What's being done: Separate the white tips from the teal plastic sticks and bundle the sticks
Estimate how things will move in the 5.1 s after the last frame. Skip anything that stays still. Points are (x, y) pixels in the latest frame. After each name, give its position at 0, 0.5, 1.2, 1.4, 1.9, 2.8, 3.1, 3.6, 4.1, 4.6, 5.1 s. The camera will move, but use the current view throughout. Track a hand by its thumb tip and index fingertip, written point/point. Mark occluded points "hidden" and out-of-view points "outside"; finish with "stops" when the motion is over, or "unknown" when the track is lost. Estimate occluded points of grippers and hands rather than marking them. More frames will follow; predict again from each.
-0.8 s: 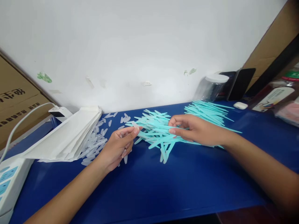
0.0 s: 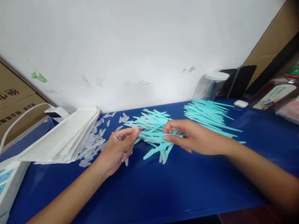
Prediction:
bunch of teal plastic sticks: (161, 138) (160, 137) (161, 138) (160, 138) (161, 133) (161, 131) (160, 133) (160, 136) (160, 136) (165, 121) (160, 124)
left hand: (141, 129)/(135, 146) (143, 132)/(142, 141) (141, 134)/(140, 137) (143, 135)/(142, 138) (128, 121)/(137, 131) (137, 129)/(140, 133) (135, 126)/(135, 136) (140, 130)/(136, 139) (143, 132)/(138, 134) (139, 127)/(137, 133) (145, 132)/(140, 140)
right hand: (164, 141)/(167, 141) (162, 142)/(167, 141) (163, 143)/(167, 142) (161, 143)/(166, 143) (162, 136)/(167, 135) (163, 135)/(168, 133) (162, 137)/(166, 135) (161, 140)/(164, 138) (161, 139)/(165, 138) (166, 123)/(169, 122) (161, 127)/(166, 127)

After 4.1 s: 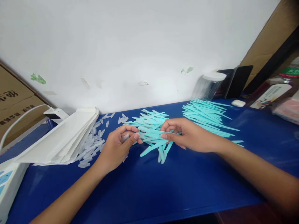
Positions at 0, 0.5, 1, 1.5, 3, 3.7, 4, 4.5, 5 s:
bunch of teal plastic sticks: (158, 135) (163, 121) (158, 124) (160, 123) (159, 141) (160, 142) (161, 143) (156, 145) (158, 123)
handful of translucent white tips: (125, 137) (122, 135) (127, 137) (125, 143) hidden hidden hidden hidden (121, 141)
left hand: (141, 131)/(137, 133) (138, 127)/(136, 133) (143, 132)/(138, 140) (133, 126)/(137, 138) (138, 143)/(138, 144) (138, 142)/(139, 145) (140, 146)/(144, 146) (148, 153)/(150, 149) (124, 120)/(128, 135)
right hand: (159, 139)/(164, 138) (164, 122)/(168, 122) (159, 127)/(164, 126) (160, 126)/(165, 125) (161, 147)/(164, 144) (165, 149)/(166, 145) (165, 150)/(166, 146) (161, 152)/(163, 149) (161, 122)/(160, 120)

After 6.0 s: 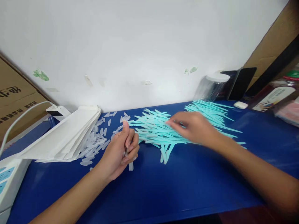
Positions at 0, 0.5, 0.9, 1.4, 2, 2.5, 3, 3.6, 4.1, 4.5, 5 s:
bunch of teal plastic sticks: hidden hidden hidden (203, 109) (182, 106) (168, 123) (168, 123) (166, 125) (160, 133) (166, 122) (161, 127)
handful of translucent white tips: (125, 149) (126, 147) (127, 147) (123, 144) (130, 140) (132, 135) hidden hidden hidden hidden hidden
left hand: (128, 121)/(128, 145) (128, 121)/(129, 145) (132, 124)/(132, 144) (130, 132)/(128, 142) (140, 128)/(145, 138) (141, 135)/(136, 142) (135, 136)/(131, 142) (133, 139)/(131, 145) (129, 145)/(138, 148) (137, 124)/(137, 138) (115, 114)/(117, 127)
right hand: (168, 124)/(168, 127) (204, 128)/(204, 114) (205, 127)/(203, 115) (204, 111)/(210, 112) (183, 109)/(190, 116) (171, 125)/(182, 130) (171, 125)/(183, 131) (169, 128)/(181, 133) (163, 137)/(175, 143) (168, 123)/(180, 129) (163, 130)/(175, 137)

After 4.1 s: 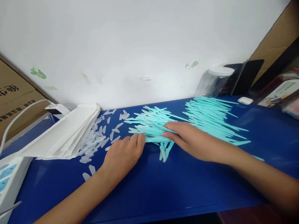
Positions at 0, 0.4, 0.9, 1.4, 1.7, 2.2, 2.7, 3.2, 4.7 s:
bunch of teal plastic sticks: (159, 131) (165, 119) (160, 124) (153, 133) (161, 122) (162, 129) (160, 143) (158, 142) (155, 156)
handful of translucent white tips: hidden hidden hidden hidden hidden (117, 136) (123, 134) (127, 133) hidden
left hand: (128, 143)/(137, 146) (135, 122)/(135, 136) (113, 112)/(115, 124) (107, 110)/(110, 124) (117, 112)/(120, 127) (122, 122)/(129, 126) (131, 125)/(130, 119) (130, 122)/(130, 117) (109, 115)/(111, 121)
right hand: (162, 135)/(174, 141) (167, 120)/(180, 127) (162, 128)/(174, 135) (156, 136)/(167, 144) (165, 124)/(173, 131) (162, 127)/(178, 133) (158, 145)/(169, 152) (157, 144)/(164, 150) (151, 160)/(156, 168)

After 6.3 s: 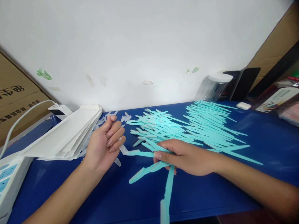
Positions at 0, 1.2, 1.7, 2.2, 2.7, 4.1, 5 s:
bunch of teal plastic sticks: (156, 157) (165, 138) (167, 138) (168, 126) (164, 131) (159, 138) (168, 126)
translucent white tip: (123, 149) (131, 157) (136, 154) (141, 141) (150, 139) hidden hidden
translucent white tip: hidden hidden hidden hidden hidden (116, 146) (126, 147)
left hand: (112, 118)/(113, 121) (136, 154)/(132, 154) (141, 155)/(127, 158) (142, 140)/(143, 150) (150, 141)/(148, 150) (155, 139)/(152, 155) (130, 149)/(124, 150)
right hand: (153, 159)/(157, 166) (167, 138)/(173, 144) (168, 139)/(171, 145) (171, 121)/(177, 129) (167, 126)/(175, 132) (162, 134)/(163, 137) (171, 121)/(181, 128)

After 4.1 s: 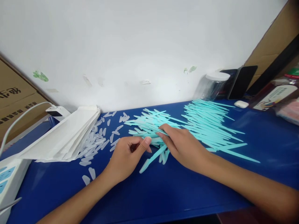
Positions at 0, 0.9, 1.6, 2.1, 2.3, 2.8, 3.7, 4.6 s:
bunch of teal plastic sticks: (156, 138) (165, 126) (161, 134) (157, 140) (157, 137) (162, 132) (159, 143) (159, 147)
translucent white tip: (113, 147) (124, 148) (137, 142) (139, 143) hidden hidden hidden hidden
translucent white tip: (115, 165) (115, 165) (115, 165) (115, 165) (115, 165) (117, 162) (135, 133) (142, 138)
left hand: (152, 139)/(150, 156) (128, 150)/(122, 151) (139, 144)/(129, 150) (143, 144)/(133, 152) (134, 127)/(131, 140) (117, 168)/(116, 163) (137, 132)/(135, 132) (142, 139)/(140, 135)
right hand: (160, 135)/(161, 137) (168, 122)/(179, 128) (163, 131)/(171, 137) (158, 140)/(166, 145) (160, 135)/(169, 142) (164, 129)/(174, 135) (159, 144)/(172, 149) (159, 149)/(170, 154)

